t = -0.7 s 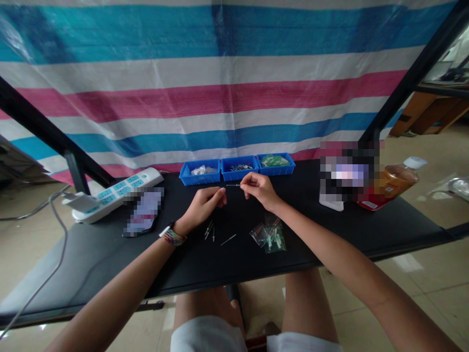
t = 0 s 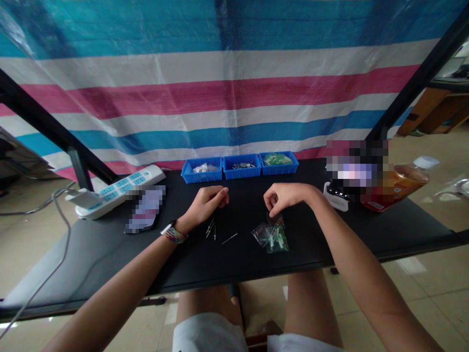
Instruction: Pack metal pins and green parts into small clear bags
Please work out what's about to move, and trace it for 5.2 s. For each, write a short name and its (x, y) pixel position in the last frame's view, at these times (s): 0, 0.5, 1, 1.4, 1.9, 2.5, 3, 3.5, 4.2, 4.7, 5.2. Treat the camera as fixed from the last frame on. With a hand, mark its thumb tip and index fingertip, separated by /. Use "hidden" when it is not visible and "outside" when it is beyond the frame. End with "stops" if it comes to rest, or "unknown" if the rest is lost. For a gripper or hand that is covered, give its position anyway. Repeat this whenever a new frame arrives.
small clear plastic bag: (270, 223) (267, 211) (261, 200) (251, 197) (236, 194) (236, 197) (206, 172) hidden hidden hidden hidden
small clear plastic bag: (261, 235) (261, 235) (261, 235) (261, 235) (261, 235) (261, 235) (261, 235) (261, 235) (241, 203) (238, 195) (237, 191)
left hand: (230, 190)/(227, 204) (232, 191)/(229, 205) (232, 192)/(229, 206) (235, 198)/(237, 194) (234, 193)/(232, 195) (235, 198)/(237, 195) (209, 173)/(209, 174) (205, 177)/(207, 168) (225, 189)/(228, 184) (235, 196)/(236, 194) (236, 197)/(230, 201)
right hand: (272, 219)/(272, 213) (266, 208)/(268, 207) (262, 203)/(263, 199) (250, 195)/(250, 189) (241, 193)/(238, 187) (240, 196)/(237, 185) (244, 190)/(240, 185) (250, 225)/(248, 219) (245, 203)/(248, 200) (239, 193)/(240, 190) (240, 193)/(239, 186)

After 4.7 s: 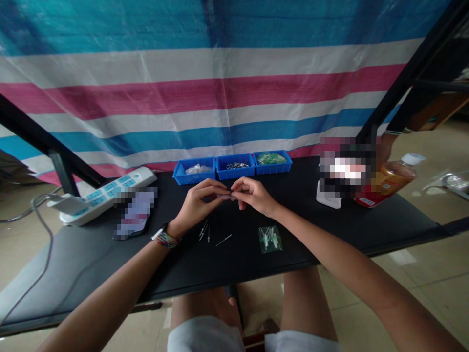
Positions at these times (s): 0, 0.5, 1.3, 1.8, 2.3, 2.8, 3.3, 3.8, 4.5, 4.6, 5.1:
small clear plastic bag: (231, 196) (229, 192) (197, 174) hidden hidden hidden hidden hidden hidden hidden hidden
thin metal pin: (224, 240) (224, 240) (222, 242) (221, 224) (230, 198) (228, 196) (227, 194) (227, 193) hidden hidden hidden
thin metal pin: (209, 235) (209, 235) (209, 235) (209, 235) (209, 235) (209, 235) (209, 235) (209, 235) (209, 235) (209, 235) (217, 212)
left hand: (228, 197)/(229, 195) (229, 198)/(223, 202) (197, 172)/(197, 178) (194, 172)/(197, 179) (227, 199)/(224, 200) (225, 191)/(221, 203) (225, 192)/(219, 204) (223, 189)/(220, 202) (212, 183)/(213, 197) (210, 182)/(211, 195) (218, 187)/(217, 199)
right hand: (231, 194)/(233, 191) (233, 194)/(232, 186) (226, 234)/(228, 229) (231, 224)/(228, 222) (232, 202)/(234, 192) (231, 202)/(234, 198) (231, 196)/(235, 193) (232, 198)/(237, 195) (227, 196)/(226, 197) (220, 222)/(216, 222) (219, 220)/(218, 224)

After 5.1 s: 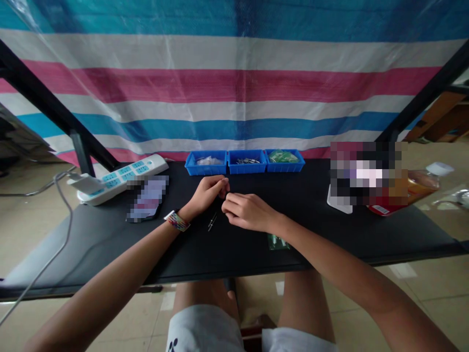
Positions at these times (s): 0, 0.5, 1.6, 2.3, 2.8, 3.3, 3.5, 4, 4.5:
thin metal pin: (227, 204) (236, 184) (235, 182) (245, 172) hidden hidden hidden hidden hidden
thin metal pin: (211, 225) (211, 225) (211, 225) (211, 225) (211, 225) (218, 223) (225, 216) (233, 188) (235, 180)
right hand: (228, 213)/(227, 216) (239, 185)/(242, 185) (239, 182)/(241, 183) (246, 172)/(248, 172) (231, 212)/(224, 214) (222, 221)/(218, 224) (229, 213)/(221, 216) (236, 187)/(234, 187) (240, 180)/(242, 180)

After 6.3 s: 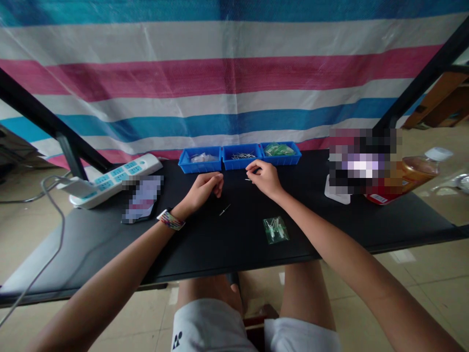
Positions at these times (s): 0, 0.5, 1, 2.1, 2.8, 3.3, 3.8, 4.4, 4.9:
thin metal pin: (248, 179) (254, 191) (248, 192) (231, 180) (233, 181) (233, 177) (233, 179) (248, 158) hidden
left hand: (225, 175)/(220, 189) (225, 176)/(221, 191) (228, 177)/(223, 191) (228, 180)/(224, 188) (230, 183)/(226, 190) (230, 179)/(228, 193) (229, 177)/(229, 193) (225, 179)/(226, 191) (223, 176)/(223, 189)
right hand: (249, 170)/(248, 168) (254, 197)/(249, 193) (253, 191)/(247, 194) (236, 183)/(239, 181) (234, 179)/(240, 183) (236, 179)/(240, 176) (237, 180)/(241, 179) (251, 164)/(248, 163) (225, 212)/(223, 214)

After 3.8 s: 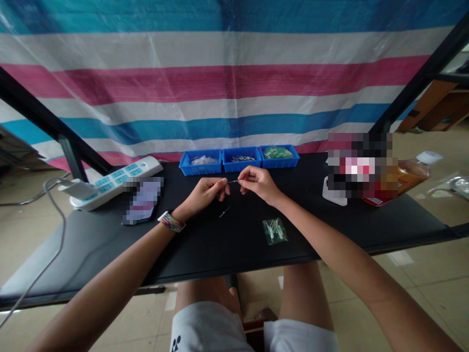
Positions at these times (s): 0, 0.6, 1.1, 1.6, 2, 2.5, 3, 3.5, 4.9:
thin metal pin: (233, 181) (247, 161) hidden hidden hidden hidden hidden hidden hidden
thin metal pin: (225, 211) (225, 211) (222, 214) (236, 184) (231, 180) (229, 183) (231, 184) (229, 181) hidden
left hand: (229, 179)/(229, 195) (225, 181)/(225, 194) (223, 178)/(223, 191) (226, 181)/(225, 189) (230, 184)/(225, 184) (226, 177)/(221, 186) (227, 184)/(222, 191) (224, 178)/(220, 194) (267, 237)/(277, 227)
right hand: (236, 183)/(241, 181) (250, 167)/(248, 166) (224, 214)/(223, 216) (234, 187)/(234, 187) (234, 180)/(234, 180) (234, 186)/(235, 182) (237, 181)/(235, 176) (233, 185)/(238, 182) unknown

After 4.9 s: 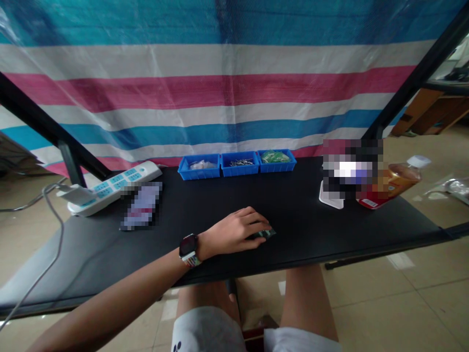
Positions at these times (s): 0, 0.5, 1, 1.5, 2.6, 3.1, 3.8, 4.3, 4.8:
clear bag of green parts: (265, 233) (254, 214) (245, 206) (231, 192) (235, 189) hidden hidden hidden hidden
blue bin of clear bags: (199, 167) (199, 167) (199, 167) (199, 167) (199, 167) (199, 167) (199, 166) (199, 168) (207, 191)
left hand: (265, 241)/(275, 231) (253, 222)/(260, 212) (243, 204)/(253, 194) (229, 183)/(230, 190) (233, 189)/(229, 195) (223, 187)/(227, 187) (215, 187)/(211, 165) (215, 185)/(213, 169) (219, 199)/(228, 194)

